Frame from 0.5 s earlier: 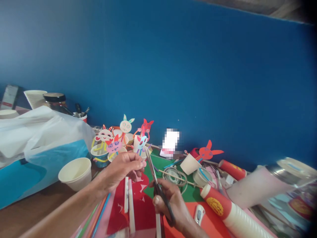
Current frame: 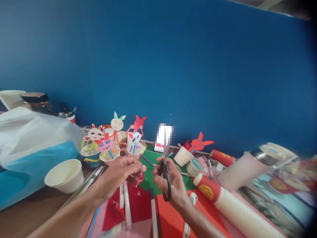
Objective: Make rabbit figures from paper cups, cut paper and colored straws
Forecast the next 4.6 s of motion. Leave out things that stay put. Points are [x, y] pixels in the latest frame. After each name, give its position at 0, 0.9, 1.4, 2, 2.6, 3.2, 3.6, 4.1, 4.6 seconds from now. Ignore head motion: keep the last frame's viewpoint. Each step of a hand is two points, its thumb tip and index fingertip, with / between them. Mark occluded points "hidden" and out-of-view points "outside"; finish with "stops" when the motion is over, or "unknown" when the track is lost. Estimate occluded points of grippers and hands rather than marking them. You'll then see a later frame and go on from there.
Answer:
black-handled scissors: [165, 167] [167, 169] [169, 168] [156, 178] [145, 209] [153, 213] [142, 208] [140, 214] [144, 216]
small round paper cutout: [144, 169] [153, 177] [155, 174] hidden hidden hidden hidden hidden [155, 181]
left hand: [143, 165]/[144, 173] [151, 172]/[154, 179] [156, 176]/[157, 174] [121, 147]/[119, 147] [124, 150]/[121, 148] [126, 147]/[124, 149] [133, 153]/[133, 155] [141, 163]/[141, 165] [154, 178]/[151, 187]
right hand: [154, 176]/[158, 163] [154, 177]/[159, 164] [156, 174]/[162, 163] [158, 197]/[153, 181] [160, 230]/[155, 214] [164, 227]/[159, 217] [151, 229]/[145, 219] [151, 221]/[152, 221] [160, 182]/[153, 179]

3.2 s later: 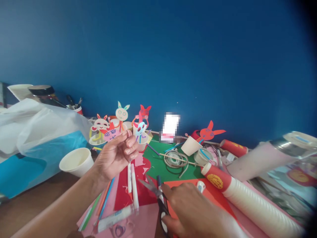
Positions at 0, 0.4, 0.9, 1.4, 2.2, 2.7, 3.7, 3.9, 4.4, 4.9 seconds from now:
black-handled scissors: [160, 198] [149, 193] [147, 198] [150, 200] stops
small round paper cutout: hidden hidden hidden [162, 169] [160, 164] [158, 165] [150, 151] [158, 161] [158, 161] [160, 159]
left hand: [131, 135]/[129, 137] [139, 142]/[139, 143] [147, 151]/[146, 153] [160, 166]/[158, 175] [160, 164]/[159, 169] [158, 160]/[157, 169] [150, 150]/[148, 156] [158, 158]/[154, 164] [160, 160]/[158, 164] [158, 158]/[158, 166]
right hand: [171, 211]/[166, 202] [158, 211]/[153, 202] [159, 205]/[160, 205] [166, 170]/[160, 167] [163, 158]/[161, 161] [159, 164]/[160, 167] [188, 142]/[184, 142] [165, 158]/[163, 159] [161, 163]/[161, 165] [163, 158]/[162, 161]

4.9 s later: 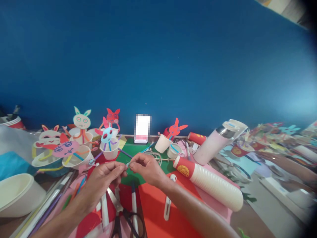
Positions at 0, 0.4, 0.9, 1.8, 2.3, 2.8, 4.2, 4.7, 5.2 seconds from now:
black-handled scissors: [121, 212] [121, 212] [121, 212] [121, 212] [117, 211] [137, 199] [149, 204] stops
small round paper cutout: [127, 166] [127, 167] [126, 168] [92, 181] [96, 181] [91, 180] [110, 190] [114, 184] [118, 178]
left hand: [125, 166]/[126, 174] [123, 163]/[120, 178] [124, 166]/[124, 173] [91, 181]/[91, 183] [96, 183]/[95, 182] [89, 181]/[91, 180] [109, 189]/[109, 194] [107, 186]/[107, 193] [122, 182]/[118, 189]
right hand: [130, 164]/[130, 168] [141, 155]/[141, 158] [130, 167]/[131, 171] [122, 178]/[124, 186] [116, 209]/[126, 197] [133, 191]/[138, 191] [118, 185]/[114, 191] [123, 184]/[124, 191] [125, 176]/[121, 180]

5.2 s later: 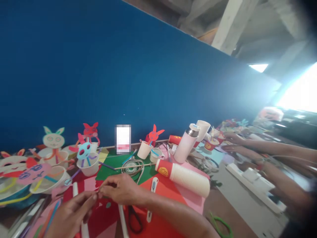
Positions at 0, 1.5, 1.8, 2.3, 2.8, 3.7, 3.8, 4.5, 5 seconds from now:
left hand: [102, 195]/[98, 203] [98, 187]/[98, 192] [91, 184]/[91, 186] [82, 183]/[82, 184] [81, 183]/[82, 180] [96, 189]/[94, 196] [98, 191]/[96, 198] [99, 194]/[97, 199] [98, 194]/[97, 199]
right hand: [104, 189]/[100, 194] [120, 172]/[119, 175] [123, 178]/[121, 181] [117, 186]/[117, 189] [112, 194]/[112, 198] [108, 185]/[107, 189] [103, 190]/[102, 193] [101, 192]/[102, 195] [99, 193]/[102, 195]

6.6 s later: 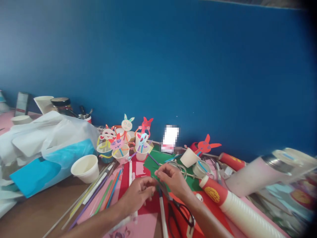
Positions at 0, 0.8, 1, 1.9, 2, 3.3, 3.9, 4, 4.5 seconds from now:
paper cup rabbit with pink face: [120, 151] [120, 151] [120, 151] [120, 151] [120, 151] [118, 155] [110, 148] [111, 156] [101, 142]
small round paper cutout: [157, 175] [154, 178] [154, 179] [152, 182] [151, 182] [147, 192] hidden hidden hidden
left hand: [159, 186]/[159, 188] [129, 169]/[129, 170] [124, 166]/[125, 167] [124, 172]/[126, 169] [124, 173]/[126, 168] [113, 160]/[118, 150] [113, 153]/[118, 149] [112, 159]/[119, 154] [101, 147]/[109, 140]
right hand: [159, 172]/[159, 176] [156, 177]/[156, 181] [156, 177]/[156, 181] [154, 181]/[154, 185] [154, 181]/[154, 186] [151, 191]/[149, 195] [150, 195]/[147, 198] stops

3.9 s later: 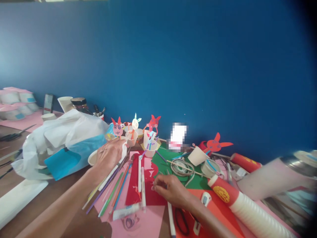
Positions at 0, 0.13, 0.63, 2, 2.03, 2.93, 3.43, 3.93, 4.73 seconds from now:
paper cup rabbit with pink face: [120, 142] [120, 149] [112, 137] [119, 145] [119, 145] [119, 146] [144, 165] [162, 162] [165, 165]
left hand: [122, 147]/[127, 143] [122, 152]/[128, 148] [112, 140]/[119, 135] [101, 136]/[105, 133] [102, 136]/[106, 134] [117, 147]/[117, 152] [139, 174]/[147, 175] [163, 169]/[166, 173] [142, 155]/[143, 155]
right hand: [157, 187]/[154, 190] [157, 187]/[154, 189] [157, 188]/[154, 191] [156, 191]/[154, 194] [156, 191]/[154, 194] [157, 190]/[155, 193] [168, 171]/[168, 174] [187, 162]/[185, 164] [176, 171]/[171, 173]

